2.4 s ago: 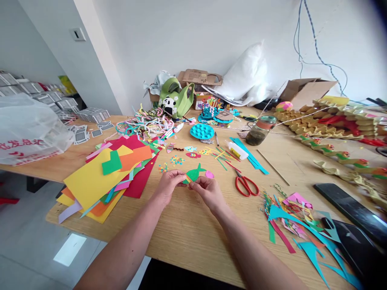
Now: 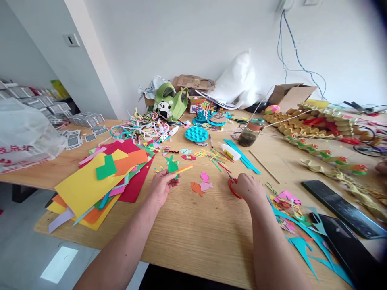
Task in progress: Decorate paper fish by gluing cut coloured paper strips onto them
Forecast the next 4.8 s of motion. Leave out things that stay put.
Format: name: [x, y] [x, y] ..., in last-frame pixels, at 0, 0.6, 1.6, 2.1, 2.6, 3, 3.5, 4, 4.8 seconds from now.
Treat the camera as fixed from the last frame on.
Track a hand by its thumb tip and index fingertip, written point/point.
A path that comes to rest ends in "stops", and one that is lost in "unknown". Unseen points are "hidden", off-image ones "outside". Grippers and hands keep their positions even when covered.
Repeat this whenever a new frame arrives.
yellow paper strip: [184, 169] [188, 160] [188, 163] [189, 164] stops
red-handled scissors: [232, 182] [200, 180] [188, 187] stops
left hand: [178, 175]/[177, 173] [182, 169]/[180, 168] [183, 170]/[181, 170] [184, 171]/[182, 171] stops
right hand: [235, 182]/[237, 184] [195, 179]/[197, 179] [185, 186]/[189, 189] stops

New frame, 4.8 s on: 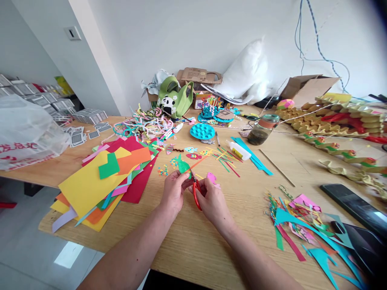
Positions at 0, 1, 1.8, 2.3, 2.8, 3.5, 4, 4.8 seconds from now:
yellow paper strip: [197, 164] [200, 177] [200, 177] [200, 177] [198, 176] [200, 175] [198, 176] [194, 178]
red-handled scissors: [196, 189] [235, 184] [240, 187] stops
left hand: [192, 174]/[189, 173] [187, 172]/[184, 171] [184, 171]/[182, 173] [184, 171]/[181, 172] [183, 171]/[181, 172] [183, 171]/[180, 172] [183, 171]/[180, 172] [188, 172]/[185, 170]
right hand: [192, 187]/[197, 191] [238, 184]/[242, 187] [207, 178]/[206, 177] [204, 177]/[204, 176] [201, 179]/[201, 176] [201, 180]/[205, 179] [203, 179]/[204, 181] [191, 182]/[197, 185]

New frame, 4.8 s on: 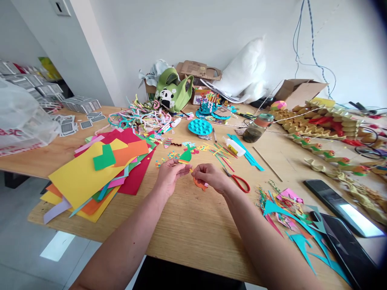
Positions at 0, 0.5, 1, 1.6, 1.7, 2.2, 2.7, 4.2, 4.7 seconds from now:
green paper fish: [186, 155] [185, 156] [185, 156] [193, 161] [193, 162] [188, 159] [190, 159] [190, 160] [197, 168]
yellow paper strip: [192, 172] [191, 171] [192, 172] [196, 177] [197, 177] [205, 166] [206, 169] [192, 168] [195, 169]
left hand: [187, 165]/[185, 163] [186, 165]/[183, 164] [186, 165]/[184, 164] [192, 171]/[190, 170] [192, 171]/[190, 170] [188, 169]/[186, 167] [190, 171]/[188, 168] [190, 169]/[187, 168] [192, 171]/[191, 171]
right hand: [190, 175]/[196, 178] [191, 174]/[195, 178] [194, 178]/[196, 181] [194, 178]/[197, 183] [195, 179]/[199, 183] [205, 169]/[206, 171] [203, 169]/[205, 172] [199, 172]/[199, 175] [199, 172]/[200, 177]

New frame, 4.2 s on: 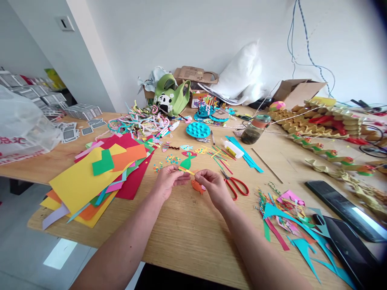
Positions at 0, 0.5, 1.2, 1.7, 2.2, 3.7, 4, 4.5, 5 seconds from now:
green paper fish: [186, 164] [192, 171] stops
left hand: [186, 173]/[183, 171] [188, 175]/[187, 175] [189, 173]/[187, 174] [191, 172]/[188, 173] stops

